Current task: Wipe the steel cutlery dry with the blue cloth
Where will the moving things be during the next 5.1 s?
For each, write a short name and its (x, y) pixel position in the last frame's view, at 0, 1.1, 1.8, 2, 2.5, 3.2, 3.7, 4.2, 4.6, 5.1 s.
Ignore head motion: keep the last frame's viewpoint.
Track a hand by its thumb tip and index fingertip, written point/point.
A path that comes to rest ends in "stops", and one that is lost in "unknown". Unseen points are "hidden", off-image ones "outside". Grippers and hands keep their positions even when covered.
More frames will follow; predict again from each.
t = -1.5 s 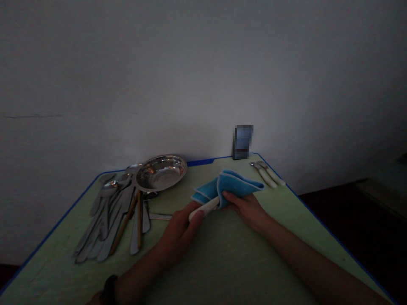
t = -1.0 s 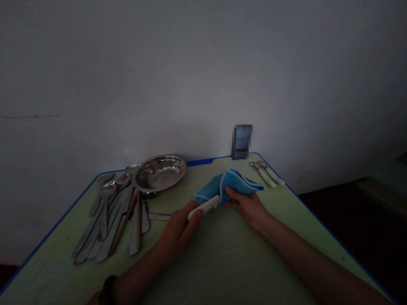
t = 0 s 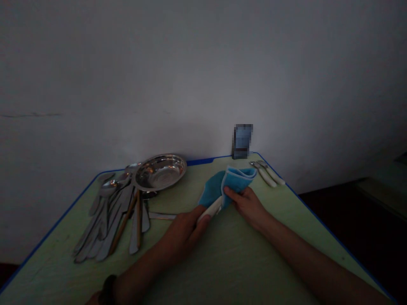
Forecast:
white-handled fork: (218, 203) (221, 199) (221, 199) (220, 200) (220, 201) (220, 198) (219, 197) (217, 196) (213, 193) (209, 184)
left hand: (210, 217)/(210, 225) (208, 217)/(204, 212) (210, 219)/(214, 206) (211, 219)/(215, 207) (212, 220)/(214, 208) (210, 224)/(214, 223) (209, 218)/(212, 221) (203, 211)/(208, 216) (209, 213)/(212, 211) (204, 204)/(207, 203)
right hand: (226, 189)/(221, 186) (230, 184)/(228, 183) (227, 188)/(225, 184) (225, 191)/(224, 184) (233, 187)/(229, 184) (235, 182)/(235, 179) (238, 179)/(236, 175) (241, 177)/(238, 177) (235, 184)/(231, 180) (229, 204)/(228, 189)

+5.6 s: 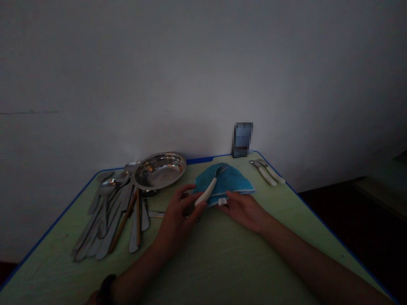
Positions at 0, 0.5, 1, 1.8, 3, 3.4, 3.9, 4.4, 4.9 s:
blue cloth: (226, 181) (226, 185) (224, 182) (229, 176) (223, 182) (223, 169) (211, 124) (191, 149) (209, 159)
white-handled fork: (212, 185) (210, 184) (220, 195) (213, 191) (217, 199) (213, 190) (190, 139) (173, 165) (184, 167)
left hand: (205, 203)/(206, 195) (200, 202)/(202, 190) (208, 211)/(212, 198) (206, 204)/(211, 202) (212, 218)/(218, 208) (206, 207)/(209, 208) (181, 157)/(180, 173) (173, 176)/(174, 182) (177, 183)/(177, 189)
right hand: (226, 194)/(224, 187) (223, 204)/(225, 195) (224, 201)/(229, 190) (245, 178)/(228, 174) (226, 189)/(224, 182) (244, 164)/(224, 165) (232, 112)/(208, 107) (192, 150)/(191, 149) (211, 153)/(211, 162)

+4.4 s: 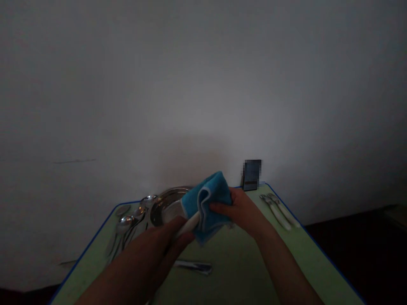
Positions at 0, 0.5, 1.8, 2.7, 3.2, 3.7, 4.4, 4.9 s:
blue cloth: (209, 204) (225, 214) (228, 221) (225, 215) (224, 217) (220, 244) (221, 250) (217, 237)
white-handled fork: (193, 221) (202, 224) (206, 228) (188, 238) (201, 240) (200, 216) stops
left hand: (194, 238)/(192, 238) (198, 246)/(196, 247) (204, 243)/(201, 252) (192, 214)/(195, 218) (197, 219)/(196, 218) (201, 213)/(194, 218) (198, 214)/(189, 217) (196, 213)/(187, 218)
right hand: (210, 207)/(208, 201) (227, 210)/(226, 216) (224, 217)/(226, 220) (233, 219)/(227, 215) (228, 218)/(223, 218) (218, 232)/(218, 239) (197, 234)/(202, 234) (209, 219)/(217, 231)

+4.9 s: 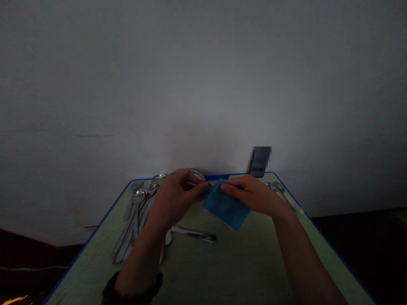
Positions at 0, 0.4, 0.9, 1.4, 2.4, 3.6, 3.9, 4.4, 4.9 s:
blue cloth: (228, 205) (234, 215) (235, 215) (246, 221) (244, 225) (252, 228) (250, 236) (242, 268) (242, 268)
white-handled fork: (211, 186) (211, 187) (211, 185) (210, 186) (212, 198) (207, 196) (203, 183) (240, 205) (267, 192)
left hand: (209, 183)/(200, 187) (211, 181)/(201, 185) (211, 181)/(200, 184) (201, 177)/(191, 180) (210, 192)/(202, 211) (192, 187)/(191, 198) (183, 178)/(184, 189) (225, 190)/(223, 195) (239, 218)/(236, 216)
right hand: (221, 189)/(228, 202) (216, 192)/(218, 199) (214, 190)/(217, 198) (225, 198)/(224, 200) (219, 205)/(224, 210) (228, 209)/(230, 211) (229, 219)/(234, 222) (251, 209)/(233, 208) (279, 204)/(270, 191)

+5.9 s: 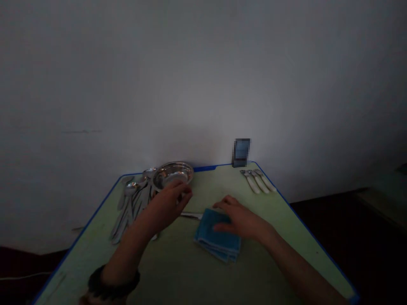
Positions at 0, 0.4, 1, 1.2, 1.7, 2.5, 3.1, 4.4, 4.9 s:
blue cloth: (218, 234) (210, 227) (186, 238) (184, 232) (194, 227) (197, 255) (215, 250) (191, 219) (198, 199)
round steel spoon: hidden hidden hidden hidden hidden hidden hidden (128, 219) (121, 201)
steel table knife: (189, 215) (189, 215) (166, 229) (167, 231) (163, 225) (171, 226) (182, 221) (171, 226) (171, 226)
wooden chopsticks: (149, 206) (149, 206) (139, 195) (136, 196) (128, 200) (129, 192) (132, 193) (154, 221) (154, 221)
left hand: (192, 193)/(191, 197) (144, 201)/(139, 191) (147, 210)/(141, 202) (145, 211)/(139, 202) (134, 215)/(127, 205) (132, 212)/(130, 210) (132, 211)/(128, 214) (137, 210)/(136, 208) (141, 188)/(142, 193)
right hand: (215, 230)/(212, 208) (209, 214)/(205, 202) (183, 220)/(183, 212) (187, 211)/(182, 206) (167, 231)/(162, 226) (172, 234)/(177, 232) (190, 231)/(195, 234) (190, 236)/(186, 210) (193, 194)/(198, 191)

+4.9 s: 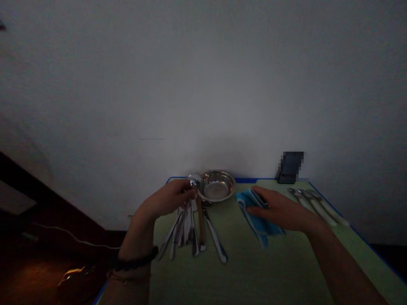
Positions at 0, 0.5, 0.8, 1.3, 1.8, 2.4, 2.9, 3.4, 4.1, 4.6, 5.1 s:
blue cloth: (258, 216) (282, 191) (302, 190) (263, 191) (267, 173) (288, 222) (258, 178) (277, 230) (302, 227) (293, 220) (297, 230)
round steel spoon: (183, 203) (254, 190) (255, 184) (254, 184) (253, 185) (255, 202) (247, 180) (250, 204) (249, 201) (249, 200) (261, 204)
left hand: (197, 192)/(197, 198) (257, 202)/(254, 209) (265, 188)/(257, 192) (256, 182)/(253, 185) (254, 188)/(252, 200) (252, 200)/(241, 212) (248, 182)/(241, 192) (250, 203)/(235, 210) unknown
right hand: (250, 209)/(252, 205) (287, 172)/(292, 178) (301, 161)/(293, 168) (265, 175)/(269, 166) (285, 163)/(277, 157) (273, 208)/(264, 200) (272, 164)/(260, 164) (268, 216)/(264, 214) (286, 214)/(288, 220) (283, 209)/(288, 214) (280, 215)/(281, 216)

